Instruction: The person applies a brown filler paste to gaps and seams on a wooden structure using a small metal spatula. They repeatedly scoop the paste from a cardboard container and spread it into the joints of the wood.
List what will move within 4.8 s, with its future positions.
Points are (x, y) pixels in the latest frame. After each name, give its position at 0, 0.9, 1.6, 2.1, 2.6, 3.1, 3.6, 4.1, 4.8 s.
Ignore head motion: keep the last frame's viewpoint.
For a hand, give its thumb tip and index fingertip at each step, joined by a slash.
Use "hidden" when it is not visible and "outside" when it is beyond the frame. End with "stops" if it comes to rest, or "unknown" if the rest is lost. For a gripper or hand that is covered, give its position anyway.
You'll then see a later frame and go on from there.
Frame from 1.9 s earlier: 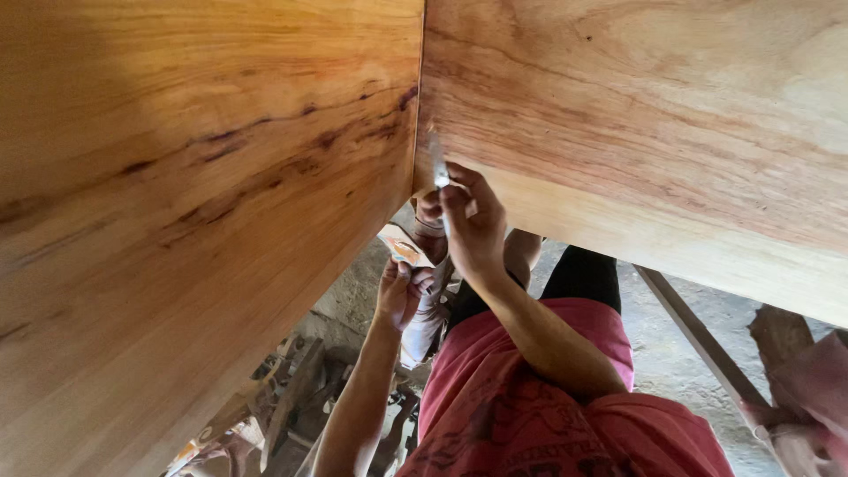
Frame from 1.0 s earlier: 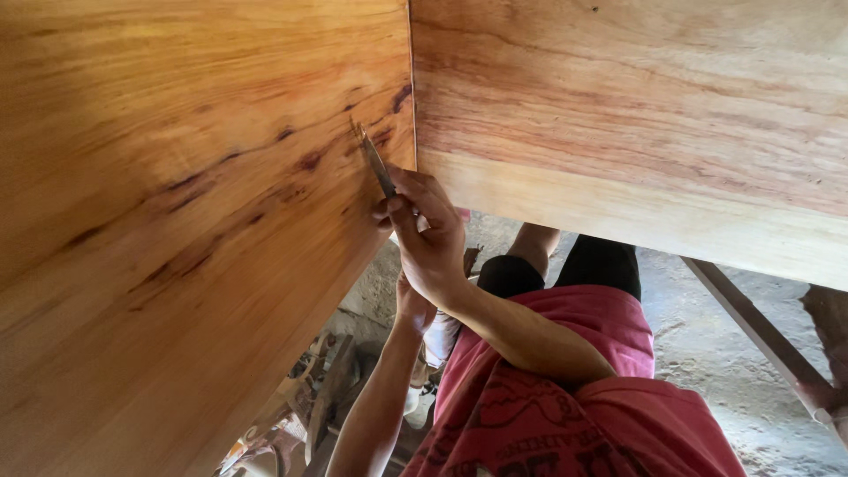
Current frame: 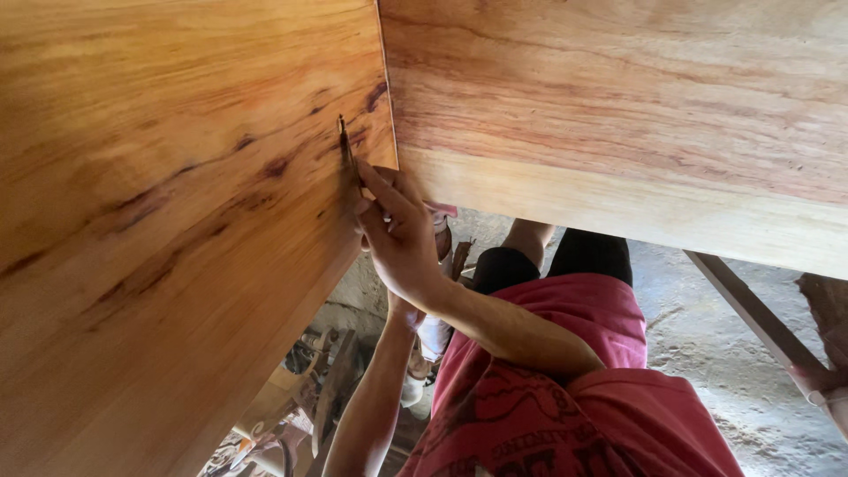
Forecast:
small metal spatula: (355, 175) (361, 167) (359, 174) (333, 191) (356, 181) (330, 199) (350, 153) (325, 187) (309, 223)
left hand: (416, 248)/(420, 230) (409, 240)/(417, 225) (377, 220)/(374, 206) (398, 228)/(408, 214) (385, 211)/(395, 196) (411, 240)/(418, 229) (411, 256)/(418, 248) (410, 238)/(418, 228) (412, 246)/(419, 232)
right hand: (359, 205)/(358, 167) (365, 203)/(362, 166) (370, 205)/(361, 163) (357, 210)/(345, 177) (367, 204)/(361, 168) (354, 216)/(345, 178) (368, 167)/(350, 156) (334, 226)/(331, 186) (331, 250)/(317, 214)

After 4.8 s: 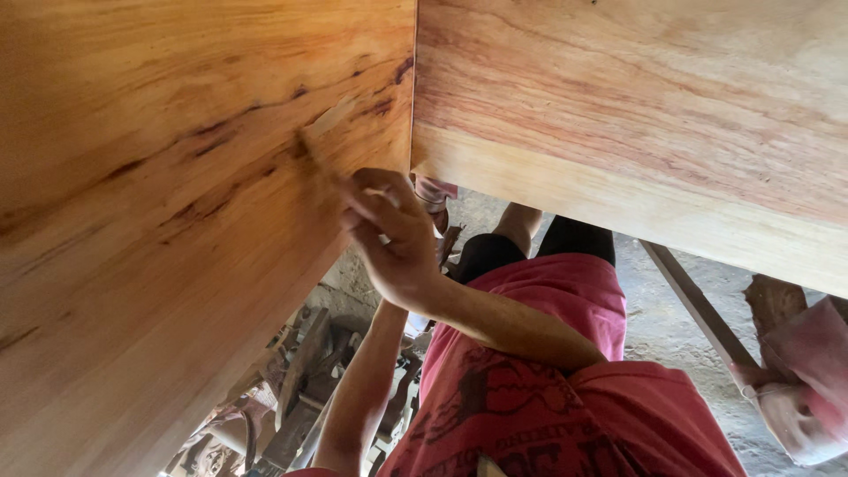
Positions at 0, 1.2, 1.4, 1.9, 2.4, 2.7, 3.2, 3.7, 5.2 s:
small metal spatula: (333, 182) (373, 156) (344, 176) (347, 173) (384, 150) (360, 155) (352, 155) (371, 137) (598, 296)
cardboard scrap with brown filler paste: hidden hidden (424, 227) hidden hidden hidden hidden hidden (372, 314)
left hand: (409, 222)/(416, 211) (411, 230)/(413, 213) (407, 227)/(413, 211) (405, 228)/(413, 213) (406, 234)/(414, 222) (406, 234)/(416, 221) (410, 226)/(413, 217) (411, 229)/(415, 224) (364, 347)/(358, 335)
right hand: (350, 210)/(342, 173) (378, 177)/(374, 145) (362, 198)/(353, 164) (365, 189)/(355, 165) (390, 167)/(386, 142) (372, 170)/(372, 138) (368, 173)/(360, 139) (373, 159)/(363, 130) (587, 302)/(583, 268)

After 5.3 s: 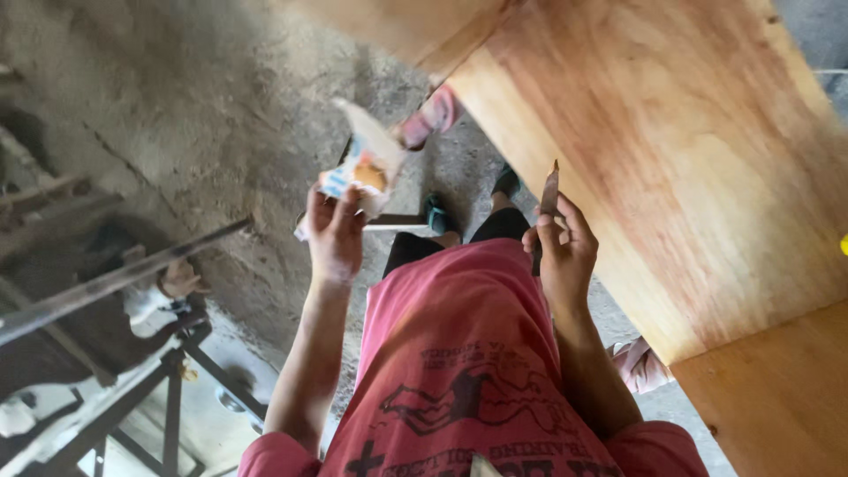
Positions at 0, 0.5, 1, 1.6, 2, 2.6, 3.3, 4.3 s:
small metal spatula: (546, 215) (471, 263) (478, 219) (401, 236) (387, 244) (441, 221) (446, 232) (428, 223)
cardboard scrap with brown filler paste: (366, 167) (362, 228) (402, 253) (358, 211) (329, 216) (354, 206) (343, 206) (352, 220)
left hand: (344, 194)/(340, 181) (315, 249)/(337, 232) (349, 273)/(381, 258) (312, 239)/(340, 227) (285, 243)/(311, 224) (306, 233)/(331, 219) (297, 235)/(324, 227) (306, 247)/(325, 248)
right hand: (540, 215)/(544, 194) (461, 268)/(470, 242) (455, 227)/(467, 192) (414, 247)/(394, 240) (407, 258)/(382, 249) (442, 223)/(443, 217) (447, 224)/(433, 219) (437, 225)/(415, 228)

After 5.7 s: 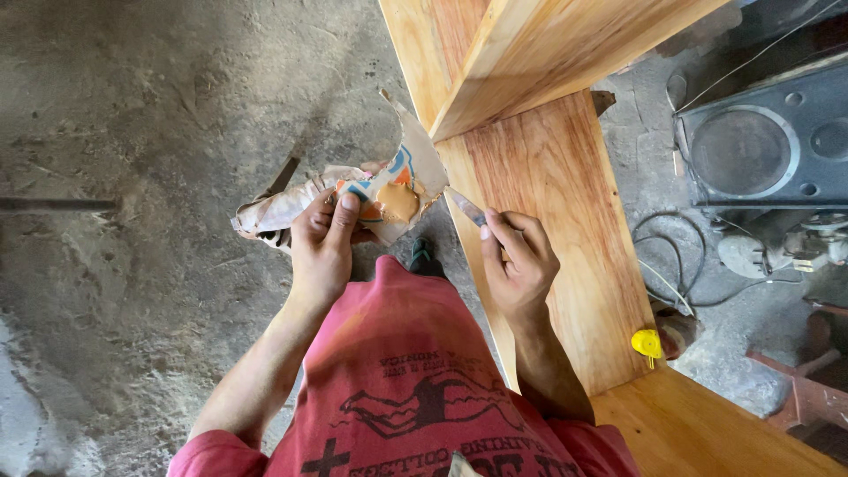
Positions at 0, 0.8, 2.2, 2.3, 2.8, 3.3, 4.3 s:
small metal spatula: (478, 219) (470, 236) (508, 178) (487, 176) (467, 147) (469, 140) (474, 137)
cardboard scrap with brown filler paste: (399, 191) (408, 198) (402, 210) (377, 202) (342, 157) (346, 158) (350, 153)
left hand: (350, 196)/(368, 190) (365, 203)/(381, 199) (388, 210)/(392, 209) (367, 203)/(371, 200) (334, 155)/(342, 157) (338, 156)/(343, 158) (341, 155)/(347, 160)
right hand: (487, 225)/(490, 209) (480, 241)/(479, 223) (508, 181)/(510, 178) (488, 178)/(491, 174) (462, 154)/(473, 147) (461, 145)/(473, 139) (465, 145)/(479, 137)

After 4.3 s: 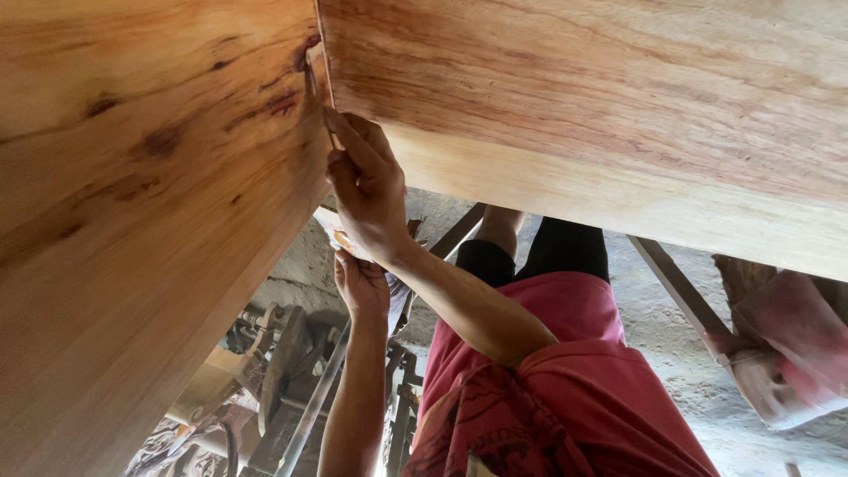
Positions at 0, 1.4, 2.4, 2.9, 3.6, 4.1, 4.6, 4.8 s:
small metal spatula: (329, 126) (323, 128) (317, 128) (330, 111) (344, 112) (330, 122) (336, 129) (328, 137)
right hand: (338, 155)/(332, 112) (350, 164)/(336, 122) (335, 165)/(323, 120) (341, 164)/(331, 118) (355, 144)/(349, 96) (345, 151)/(337, 103) stops

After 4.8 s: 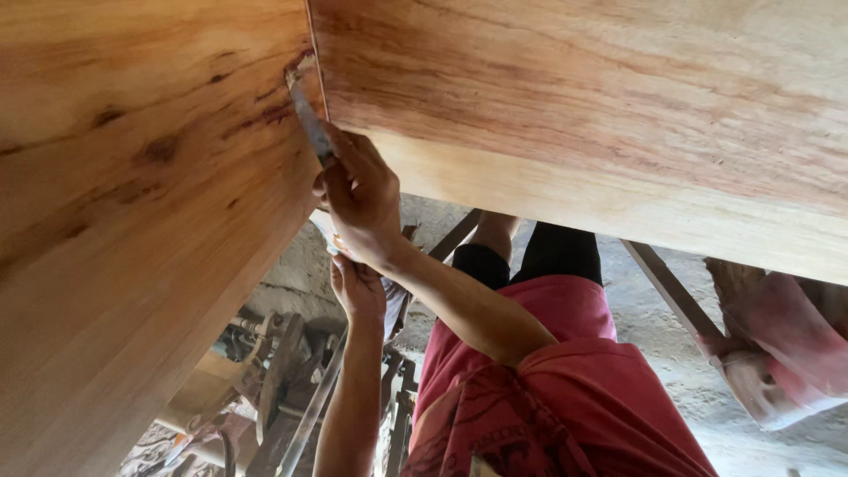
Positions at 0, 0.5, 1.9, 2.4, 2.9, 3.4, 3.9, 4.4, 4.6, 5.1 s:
small metal spatula: (319, 143) (333, 122) (325, 134) (323, 155) (318, 143) (291, 164) (325, 150) (314, 164) (318, 148) (307, 155)
left hand: (331, 256)/(343, 239) (333, 256)/(343, 242) (334, 254)/(346, 242) (332, 254)/(344, 237) (331, 254)/(344, 239) (379, 246)/(354, 226) (332, 253)/(344, 239) stops
right hand: (337, 154)/(330, 112) (342, 145)/(333, 105) (334, 155)/(328, 121) (335, 173)/(326, 141) (328, 171)/(318, 136) (299, 196)/(293, 157) (328, 174)/(321, 135) (329, 177)/(321, 149) (325, 166)/(323, 132) (319, 173)/(314, 137)

